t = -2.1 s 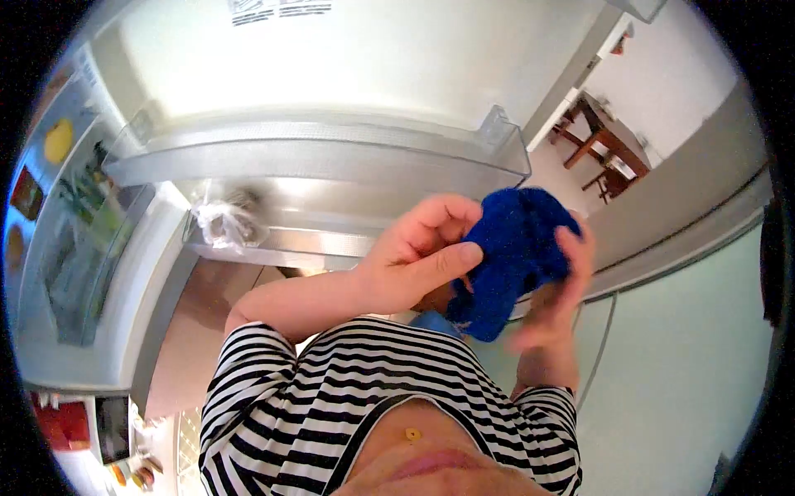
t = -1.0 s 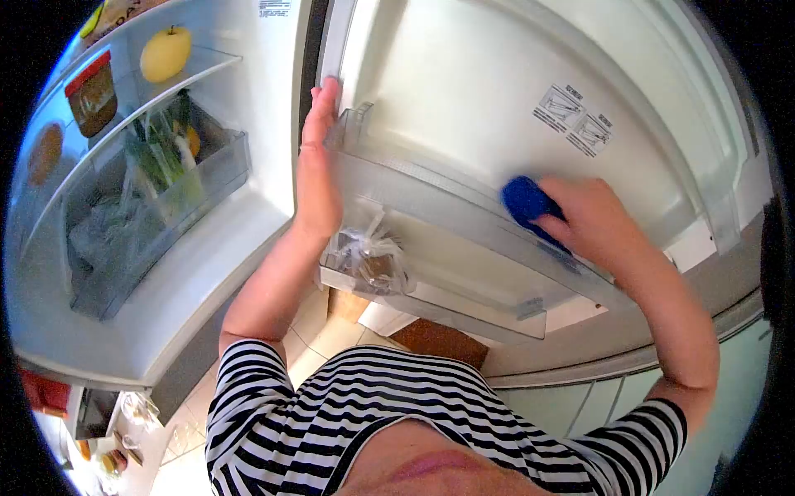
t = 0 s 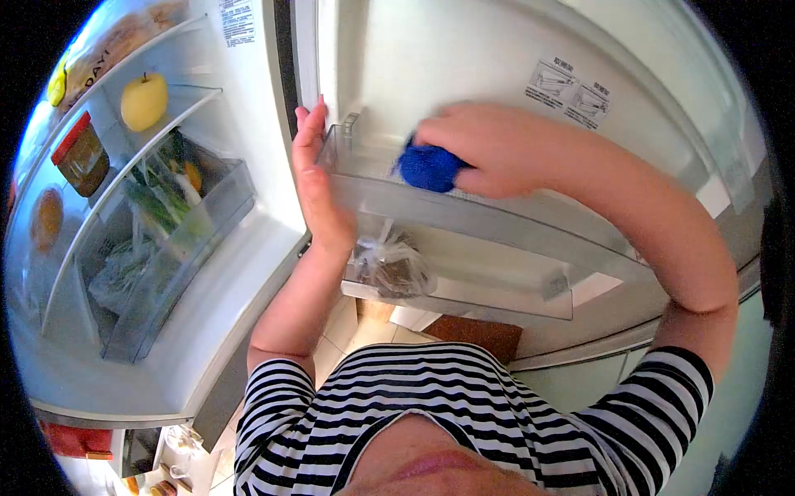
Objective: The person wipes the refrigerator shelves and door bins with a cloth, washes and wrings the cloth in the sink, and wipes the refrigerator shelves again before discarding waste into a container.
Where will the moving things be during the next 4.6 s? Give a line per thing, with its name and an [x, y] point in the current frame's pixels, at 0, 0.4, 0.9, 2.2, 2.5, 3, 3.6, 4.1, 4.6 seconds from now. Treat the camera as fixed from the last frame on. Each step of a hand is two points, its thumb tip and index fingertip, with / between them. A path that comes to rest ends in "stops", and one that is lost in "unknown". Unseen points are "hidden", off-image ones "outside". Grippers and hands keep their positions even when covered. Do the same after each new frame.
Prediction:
blue cloth: [431, 167] [372, 157] [370, 154] [619, 248] [469, 205] [615, 237] hidden [738, 163] outside
refrigerator door with clear bins: [522, 149] [522, 167] [517, 152] [530, 152] [525, 153] [526, 157] [587, 191] [568, 174] [556, 167]
left hand: [309, 171]/[314, 106] [305, 171]/[319, 105] [297, 170]/[318, 105] [350, 195]/[321, 157] [352, 196]/[329, 160] [337, 202]/[314, 168] unknown
right hand: [466, 170]/[436, 149] [400, 163]/[376, 144] [403, 154]/[382, 137] [637, 262]/[622, 241] [482, 216]/[467, 187] [624, 244]/[606, 228] unknown

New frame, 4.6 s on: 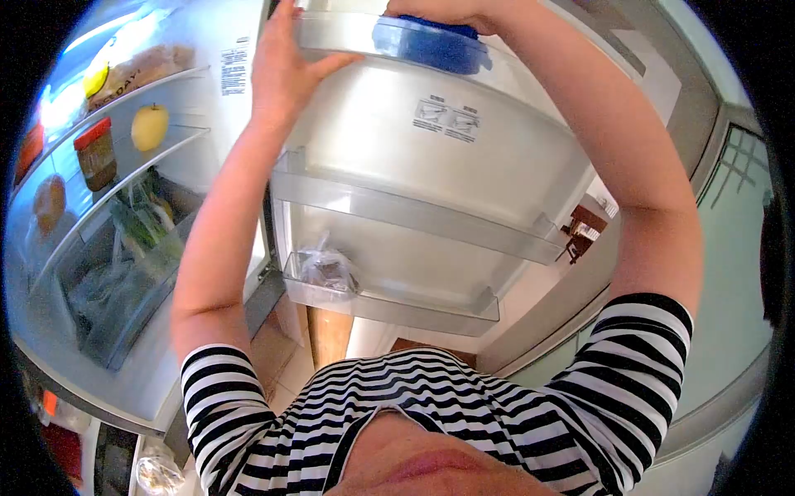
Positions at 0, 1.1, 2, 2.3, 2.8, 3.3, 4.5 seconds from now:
blue cloth: [430, 43] outside [363, 54] outside [337, 34] [488, 70] [596, 142]
refrigerator door with clear bins: [429, 161] [429, 169] [502, 196] [502, 196] [458, 168] stops
left hand: [345, 54]/outside [328, 60]/outside [297, 84]/[334, 1] outside [375, 25]/[357, 12] [519, 68]/[516, 61] [646, 161]/[612, 126]
right hand: [389, 15]/[398, 30] outside [487, 77]/[449, 63] [643, 152]/[669, 146] [609, 146]/[595, 133] [597, 140]/[589, 135] [588, 137]/[587, 136]

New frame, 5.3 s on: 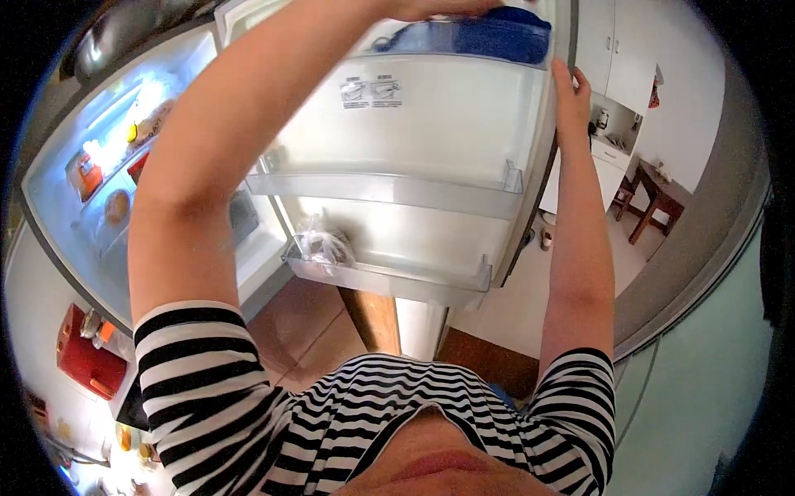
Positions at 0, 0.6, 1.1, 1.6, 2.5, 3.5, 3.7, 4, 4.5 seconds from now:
blue cloth: [318, 50] [242, 71] [252, 68] [264, 48] [460, 41] [223, 315] [205, 352] [190, 390] outside
refrigerator door with clear bins: [388, 135] [385, 135] [387, 137] [384, 138] [383, 139] [378, 135] [377, 134] [405, 141] [405, 141]

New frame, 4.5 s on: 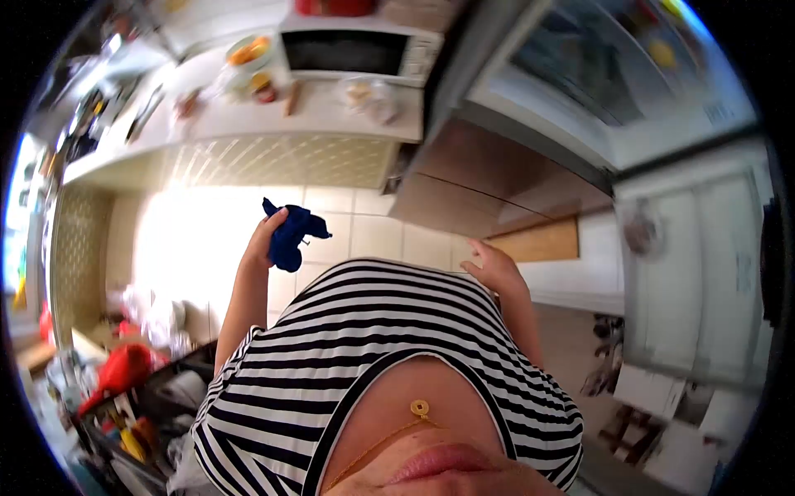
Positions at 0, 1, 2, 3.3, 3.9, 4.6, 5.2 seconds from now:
blue cloth: [292, 233] [176, 286] [99, 284] [48, 250] stops
red-orange cardboard packaging: hidden hidden hidden hidden [85, 291] [111, 293] [101, 295]
left hand: [282, 208]/[297, 211] [131, 267]/[139, 256] [70, 280]/[72, 271] [30, 261]/[33, 258] [84, 273]/[88, 275] [116, 297]/[114, 302] [106, 293]/[107, 295]
right hand: [466, 260]/[473, 241] [204, 160]/[204, 159] [84, 198]/[86, 199] [44, 238]/[45, 240] [54, 266]/[49, 271] [59, 265]/[51, 269] [58, 260]/[50, 263]

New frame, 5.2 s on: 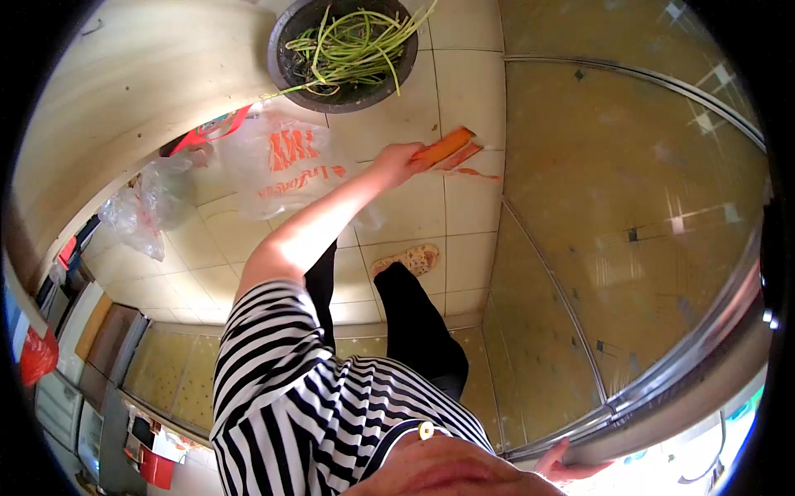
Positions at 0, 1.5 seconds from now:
red-orange cardboard packaging: [445, 150] [373, 60]
left hand: [420, 157]/[424, 147] [269, 256]/[267, 204]
right hand: [571, 438]/[612, 459] [574, 466]/[623, 472]

